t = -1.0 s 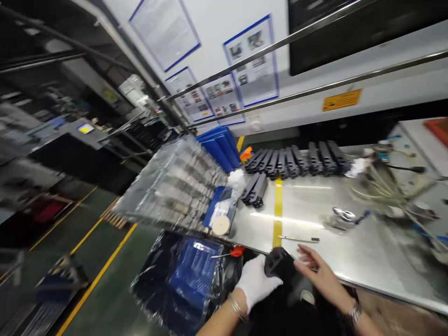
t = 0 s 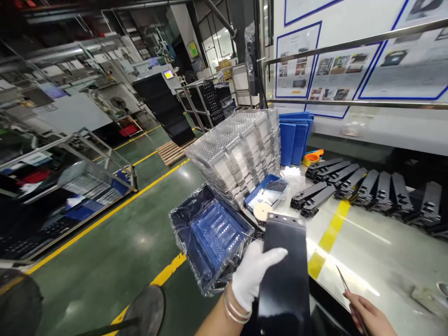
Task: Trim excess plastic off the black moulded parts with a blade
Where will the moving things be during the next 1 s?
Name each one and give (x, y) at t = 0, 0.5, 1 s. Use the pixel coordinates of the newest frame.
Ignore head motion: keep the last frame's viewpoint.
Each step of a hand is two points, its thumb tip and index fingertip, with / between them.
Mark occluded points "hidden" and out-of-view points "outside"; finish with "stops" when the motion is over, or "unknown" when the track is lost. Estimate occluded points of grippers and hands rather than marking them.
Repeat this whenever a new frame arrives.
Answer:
slim metal trimming blade: (349, 292) (345, 279) (349, 285)
left hand: (287, 249)/(289, 245) (282, 289)/(266, 248) unknown
right hand: (343, 289)/(350, 307) (357, 297)/(350, 281) (355, 301)/(343, 291)

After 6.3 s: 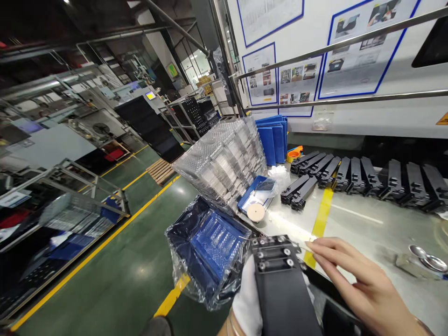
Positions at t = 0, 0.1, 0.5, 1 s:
large black moulded plastic part: (282, 289) (276, 283) (270, 281) hidden
slim metal trimming blade: (307, 245) (304, 240) (289, 259) (295, 245)
left hand: (276, 279)/(273, 252) (260, 268)/(265, 248) (270, 252)/(274, 242) unknown
right hand: (319, 265)/(307, 254) (318, 267)/(308, 251) (305, 278)/(292, 261) (309, 262)/(296, 247)

